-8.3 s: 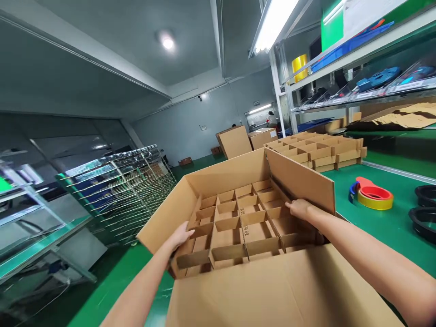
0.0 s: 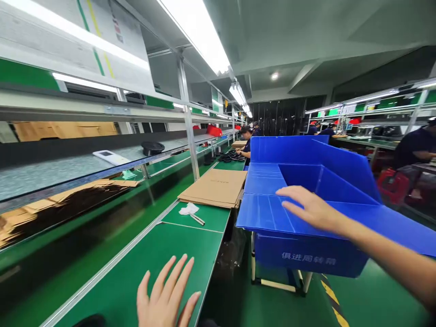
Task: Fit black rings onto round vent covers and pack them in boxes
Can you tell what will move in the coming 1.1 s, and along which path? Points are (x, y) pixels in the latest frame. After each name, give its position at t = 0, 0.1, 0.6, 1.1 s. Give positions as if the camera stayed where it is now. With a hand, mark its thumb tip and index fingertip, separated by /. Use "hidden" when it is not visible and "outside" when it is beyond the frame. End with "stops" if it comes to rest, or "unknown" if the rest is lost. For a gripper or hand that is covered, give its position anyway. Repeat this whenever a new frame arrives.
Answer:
blue corrugated plastic box: (310, 209) (310, 209) (303, 186) (289, 183)
left hand: (187, 288)/(194, 260) (213, 272)/(221, 246) (267, 219)/(268, 195) (261, 229)/(269, 200)
right hand: (283, 202)/(275, 194) (294, 182)/(291, 179) (275, 157)/(268, 161) (223, 171)/(221, 165)

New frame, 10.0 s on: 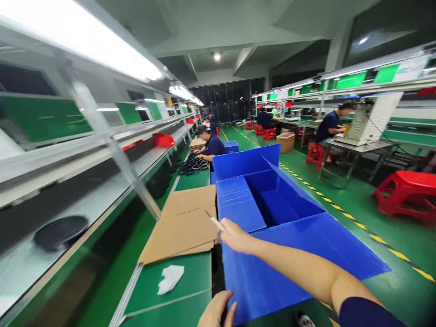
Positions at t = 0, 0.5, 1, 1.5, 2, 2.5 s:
blue corrugated plastic box: (276, 218) (267, 202) (272, 192) (297, 171) (290, 177) (292, 182)
slim white utility knife: (217, 223) (388, 219) (348, 242) (345, 206) (350, 173) (323, 166)
right hand: (223, 236)/(216, 234) (383, 222)/(379, 223) (348, 247)/(344, 246) (340, 203)/(340, 206) (350, 172)/(341, 175) (325, 168)/(315, 168)

